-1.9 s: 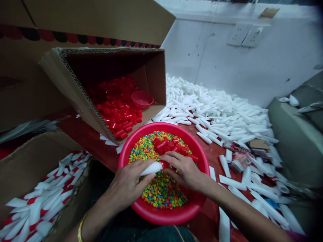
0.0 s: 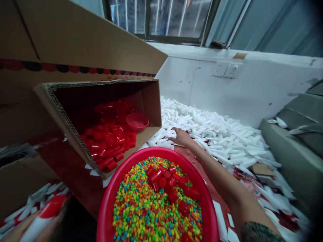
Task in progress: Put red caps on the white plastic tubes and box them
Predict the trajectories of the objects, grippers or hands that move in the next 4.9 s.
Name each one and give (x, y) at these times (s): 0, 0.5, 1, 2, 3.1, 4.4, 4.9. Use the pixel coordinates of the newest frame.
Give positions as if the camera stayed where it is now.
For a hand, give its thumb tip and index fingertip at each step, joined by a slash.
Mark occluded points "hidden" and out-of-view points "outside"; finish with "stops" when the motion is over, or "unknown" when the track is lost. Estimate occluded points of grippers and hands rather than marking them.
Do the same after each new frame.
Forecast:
white plastic tube: hidden hidden hidden hidden (104, 187) (80, 191) (134, 205)
red plastic cap: hidden hidden hidden hidden (169, 199) (160, 202) (160, 197)
right hand: (169, 138)/(173, 129) (152, 137)/(155, 141) (147, 143)/(149, 145) (172, 189)/(172, 182) (171, 205)/(170, 198) (166, 203)/(157, 201) (159, 208)/(161, 194)

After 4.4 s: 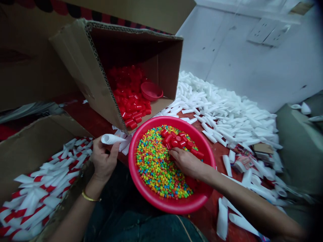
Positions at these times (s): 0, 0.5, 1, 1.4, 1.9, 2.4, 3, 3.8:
white plastic tube: (113, 139) (157, 153) (161, 160) (160, 156) (139, 158) hidden hidden hidden
red plastic cap: (172, 157) (177, 150) (176, 158) (172, 152) (152, 150) hidden hidden hidden
red plastic cap: hidden hidden hidden hidden (192, 182) (190, 177) (172, 159) (171, 155)
left hand: (118, 142)/(110, 136) (160, 157)/(161, 146) (167, 164)/(168, 153) (168, 163)/(167, 152) (144, 161)/(142, 148) (83, 164)/(83, 157) (121, 152)/(128, 146) (134, 146)/(127, 137)
right hand: (177, 158)/(169, 155) (176, 157)/(177, 149) (178, 163)/(170, 154) (176, 157)/(171, 152) (180, 161)/(175, 154) (193, 182)/(188, 177) (179, 161)/(169, 154) (170, 160)/(168, 153)

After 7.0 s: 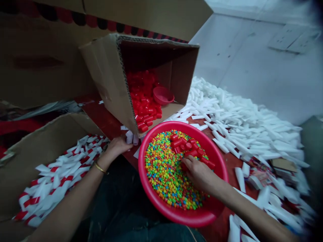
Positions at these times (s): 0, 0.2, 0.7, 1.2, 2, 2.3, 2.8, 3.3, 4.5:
white plastic tube: (129, 137) (131, 137) (141, 144) (179, 152) (192, 171) (189, 158) (182, 168) hidden hidden
red plastic cap: (185, 165) (178, 160) (188, 162) (191, 163) (204, 178) (204, 168) (193, 172) hidden hidden
left hand: (133, 143)/(129, 139) (134, 144)/(130, 145) (145, 149)/(142, 147) (185, 151)/(183, 146) (199, 176)/(202, 173) (186, 151)/(183, 146) (161, 160)/(165, 154) (83, 156)/(79, 152) (130, 148)/(130, 144)
right hand: (191, 170)/(182, 165) (184, 168)/(176, 165) (185, 169)/(186, 159) (186, 169)/(183, 159) (197, 164)/(187, 173) (196, 173)/(193, 161) (206, 157)/(193, 158) (193, 171)/(192, 167) (190, 171)/(186, 168)

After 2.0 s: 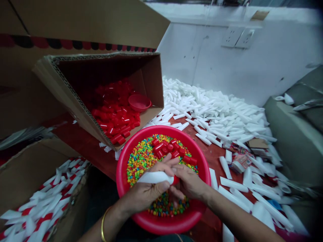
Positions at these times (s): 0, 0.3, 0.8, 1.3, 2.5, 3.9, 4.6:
white plastic tube: (155, 178) (152, 166) (130, 182) hidden hidden hidden hidden
red plastic cap: (176, 180) (173, 170) (158, 178) hidden hidden hidden hidden
white plastic tube: hidden hidden hidden hidden (108, 163) (156, 169) (156, 177)
red plastic cap: hidden hidden hidden (177, 169) (172, 168) (168, 165) (164, 174)
left hand: (169, 180)/(174, 176) (155, 157)/(157, 151) (126, 174)/(136, 166) (51, 189)/(47, 185) (109, 166)/(110, 161) (156, 172)/(161, 163) (153, 179)/(162, 164)
right hand: (169, 167)/(162, 179) (170, 177)/(165, 165) (176, 158)/(168, 162) (177, 172)/(177, 168) (174, 173)/(171, 171) (168, 171)/(161, 161) (163, 176)/(168, 179)

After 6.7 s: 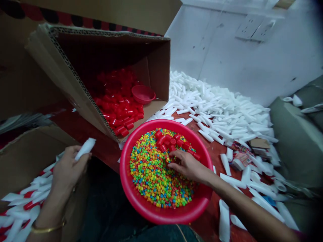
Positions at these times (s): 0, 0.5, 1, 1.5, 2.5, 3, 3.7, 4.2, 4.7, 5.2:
white plastic tube: (85, 149) (161, 166) (162, 169) (164, 170) (166, 173) (157, 170) hidden hidden hidden hidden
red plastic cap: (173, 159) (176, 162) (175, 167) (174, 168) (178, 170) (170, 165) hidden hidden hidden hidden
left hand: (90, 149)/(85, 148) (163, 170)/(166, 159) (165, 172)/(169, 169) (164, 175)/(166, 166) (170, 178)/(173, 167) (158, 173)/(159, 159) (99, 165)/(99, 159) (124, 154)/(126, 153) (123, 152)/(128, 150) (116, 157)/(115, 157)
right hand: (169, 165)/(168, 159) (174, 170)/(170, 158) (175, 173)/(167, 162) (174, 174)/(168, 167) (176, 172)/(178, 173) (175, 159)/(178, 173) (175, 151)/(170, 150) (180, 160)/(169, 156) (179, 156)/(178, 155) (176, 163)/(170, 156)

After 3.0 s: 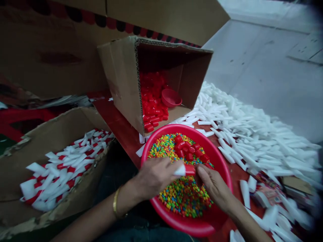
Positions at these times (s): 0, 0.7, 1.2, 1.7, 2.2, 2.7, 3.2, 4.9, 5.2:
white plastic tube: hidden hidden hidden hidden (137, 142) (155, 152) (182, 166) hidden hidden
red plastic cap: hidden hidden (189, 167) (194, 165) (190, 168) (188, 163) (196, 165) hidden hidden
red plastic cap: hidden hidden hidden hidden hidden hidden hidden (215, 194) (199, 168)
left hand: (179, 175)/(182, 161) (123, 150)/(123, 145) (144, 147)/(145, 147) (143, 145)/(147, 145) (137, 148)/(135, 147) (157, 159)/(156, 148) (182, 171)/(188, 162) unknown
right hand: (196, 167)/(195, 182) (193, 160)/(187, 157) (197, 170)/(186, 162) (196, 166)/(194, 164) (193, 172)/(186, 163) (191, 167)/(189, 165) (193, 170)/(192, 162) (216, 196)/(213, 193) (201, 172)/(199, 166)

